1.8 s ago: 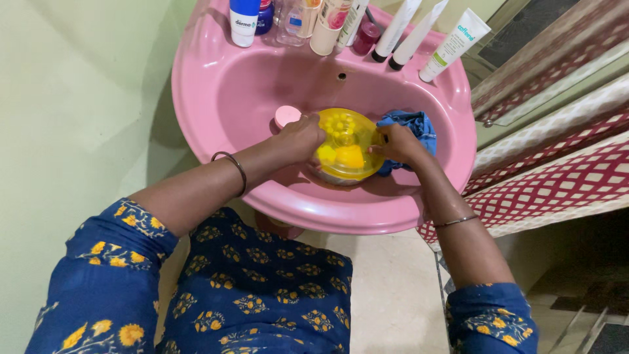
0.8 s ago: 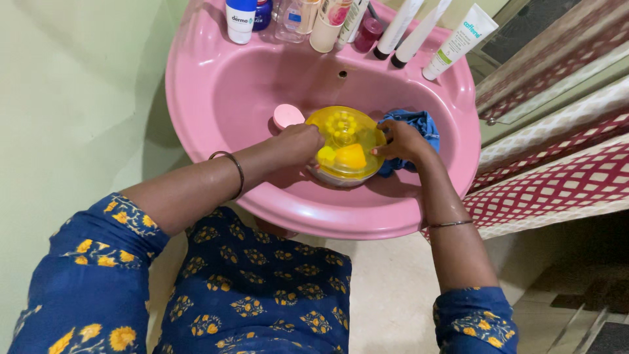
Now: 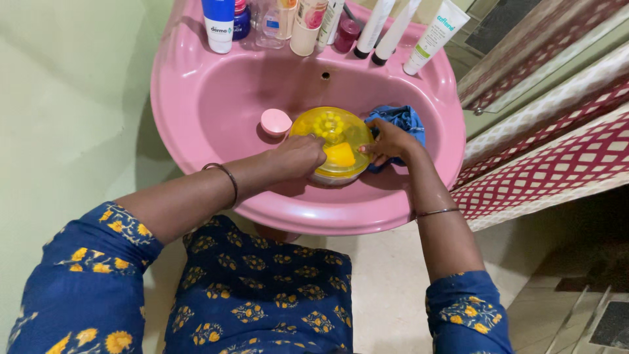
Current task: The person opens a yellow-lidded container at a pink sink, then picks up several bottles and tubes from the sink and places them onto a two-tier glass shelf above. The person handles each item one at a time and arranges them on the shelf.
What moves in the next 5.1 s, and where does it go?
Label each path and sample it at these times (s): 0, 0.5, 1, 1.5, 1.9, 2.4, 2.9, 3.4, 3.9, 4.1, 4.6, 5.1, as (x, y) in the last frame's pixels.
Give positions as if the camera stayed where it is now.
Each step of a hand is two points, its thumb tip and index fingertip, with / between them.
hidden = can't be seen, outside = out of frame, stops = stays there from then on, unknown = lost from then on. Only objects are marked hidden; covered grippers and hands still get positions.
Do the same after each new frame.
small jar with pale pink lid: (275, 123) (291, 120) (283, 104) (279, 93) (281, 74) (299, 53) (309, 51) (314, 13) outside outside outside hidden
round container with yellow lid: (330, 145) (333, 119) stops
left hand: (312, 166)/(314, 158) (292, 130)/(286, 121) (273, 113)/(271, 109) (270, 108)/(266, 109) (273, 89)/(275, 82) (289, 72)/(286, 55) (309, 76)/(294, 40) (316, 56)/outside outside outside outside unknown
right hand: (361, 150)/(366, 128) (370, 121)/(371, 111) (301, 99)/(293, 92) (289, 114)/(280, 83) (283, 92)/(279, 65) (300, 78)/(296, 41) (303, 79)/(305, 41) (305, 56)/outside outside outside outside unknown

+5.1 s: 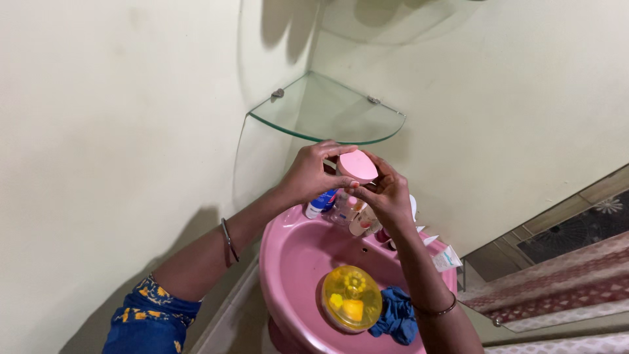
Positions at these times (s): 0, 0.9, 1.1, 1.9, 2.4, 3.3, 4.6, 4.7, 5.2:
small jar with pale pink lid: (357, 167) outside outside outside outside (315, 6) hidden hidden hidden
blue and white face wash tube: (321, 202) (321, 202) (321, 202) (321, 202) (321, 202) (321, 202) (321, 202) (321, 202) (329, 186)
left hand: (355, 185)/(355, 147) outside outside outside outside (291, 196)/(306, 193) (328, 231)/(329, 234) (315, 224)/(315, 221) (320, 203)/(312, 184)
right hand: (348, 187)/(360, 153) outside outside (322, 7)/outside (318, 2)/outside (329, 22)/(340, 5) (354, 226)/(353, 223) (352, 227)/(351, 223) (332, 217)/(334, 208)

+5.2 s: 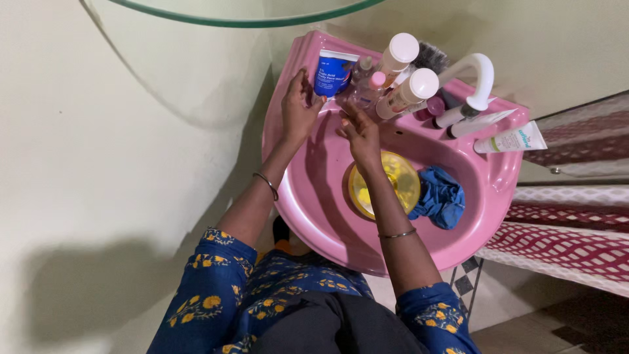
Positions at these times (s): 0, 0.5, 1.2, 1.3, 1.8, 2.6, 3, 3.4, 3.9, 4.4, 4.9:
blue and white face wash tube: (331, 77) (327, 103) (351, 151) (354, 155) (359, 139) stops
clear bottle with pink cap: (368, 90) (368, 90) (368, 90) (368, 90) (366, 93) (338, 136) (342, 162) (343, 168) (342, 150) stops
glass dropper bottle: (362, 69) (362, 69) (362, 69) (362, 69) (362, 69) (362, 69) (362, 69) (362, 69) (362, 69) (362, 69) (362, 53)
left hand: (323, 99)/(304, 69) (329, 132)/(323, 119) (347, 167)/(342, 160) (345, 167)/(343, 159) (362, 110)/(353, 77) (344, 148)/(337, 128) (341, 172)/(338, 157) (333, 174)/(333, 158) (337, 95)/(331, 55) (336, 94)/(332, 52) (356, 77)/(349, 66)
right hand: (344, 122)/(346, 102) (342, 138)/(345, 115) (358, 165)/(355, 155) (361, 164)/(357, 155) (379, 129)/(384, 110) (350, 160)/(352, 140) (347, 178)/(348, 163) (360, 179)/(360, 169) (359, 137)/(355, 124) (351, 114)/(353, 98) (353, 104)/(364, 84)

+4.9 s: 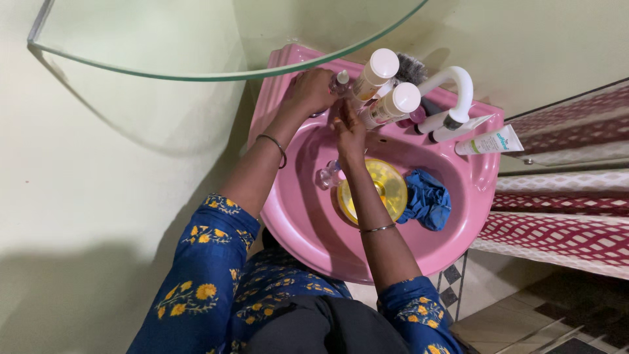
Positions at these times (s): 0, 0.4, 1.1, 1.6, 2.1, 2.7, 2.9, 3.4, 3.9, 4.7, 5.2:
glass dropper bottle: (340, 84) (341, 81) (346, 78) (354, 94) (388, 123) (403, 133) (404, 139) (420, 141) hidden hidden hidden
left hand: (337, 95)/(329, 82) (337, 91)/(336, 80) (349, 88)/(342, 69) (354, 106)/(343, 87) (380, 127)/(377, 96) (390, 129)/(391, 96) (390, 128)/(390, 90) (405, 116)/(400, 71) outside unknown
right hand: (336, 120)/(346, 99) (333, 115)/(342, 95) (337, 112)/(359, 82) (346, 106)/(363, 86) (376, 122)/(395, 99) (386, 124)/(406, 96) (386, 125)/(408, 90) (394, 107)/(420, 61) outside unknown

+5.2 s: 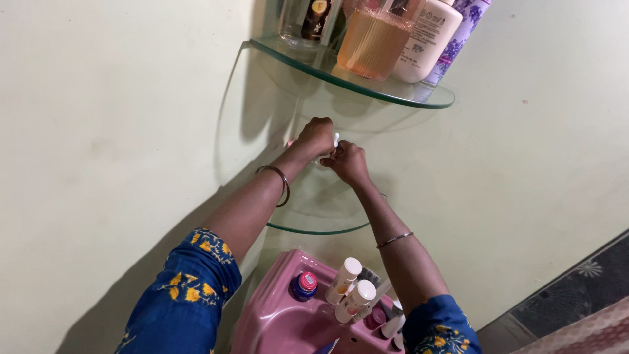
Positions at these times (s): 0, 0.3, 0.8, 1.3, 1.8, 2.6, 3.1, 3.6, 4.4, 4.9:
small jar with pale pink lid: (292, 144) (292, 144) (292, 144) (292, 144) (300, 148) (312, 156) (315, 156) (313, 159) (311, 155) (298, 173)
glass dropper bottle: (331, 148) (327, 150) (322, 159) (321, 158) (325, 152) (329, 151) (330, 153) (328, 157) (327, 156) (334, 164)
left hand: (331, 150)/(325, 136) (330, 148)/(325, 136) (329, 148)/(324, 137) (333, 141)/(325, 133) (316, 154)/(312, 145) (313, 153)/(307, 149) (314, 154)/(309, 148) (313, 158)/(309, 153) (308, 154)/(309, 151) (319, 150)/(324, 149)
right hand: (322, 162)/(336, 157) (321, 162)/(332, 157) (320, 162)/(328, 155) (320, 160)/(338, 144) (319, 162)/(339, 144) (321, 164)/(341, 145) (324, 165)/(343, 147) (321, 167)/(342, 149) (326, 168)/(345, 150) (345, 153)/(352, 145)

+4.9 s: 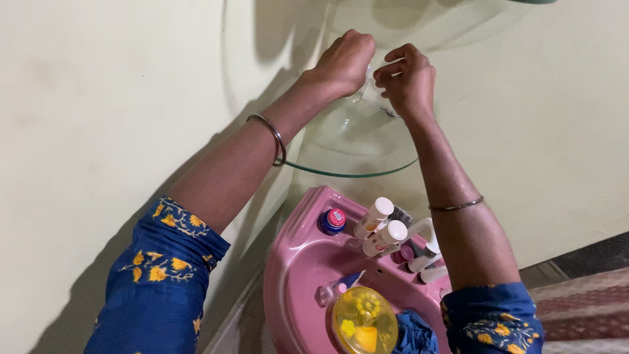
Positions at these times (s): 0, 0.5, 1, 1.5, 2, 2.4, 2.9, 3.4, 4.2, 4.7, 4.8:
small jar with pale pink lid: (338, 113) (335, 161) stops
blue jar with red-pink top: (332, 221) (332, 221) (332, 221) (332, 221) (332, 221) (317, 299) (320, 296) (324, 302) (350, 329) (392, 351) (404, 352)
left hand: (351, 69)/(357, 68) (386, 150)/(382, 148) (402, 289)/(414, 278) (344, 343)/(357, 331) (294, 325)/(290, 284) (294, 321)/(295, 283) (295, 324)/(300, 290) (300, 327)/(304, 293) (323, 342)/(321, 301) (359, 349)/(359, 298) (369, 350)/(370, 299)
right hand: (382, 72)/(391, 61) (388, 142)/(393, 138) (413, 277)/(418, 271) (358, 345)/(361, 330) (312, 336)/(319, 320) (298, 328)/(316, 309) (299, 327)/(317, 307) (303, 328)/(323, 306) (321, 335)/(345, 313) (354, 341)/(386, 313) (366, 342)/(394, 311)

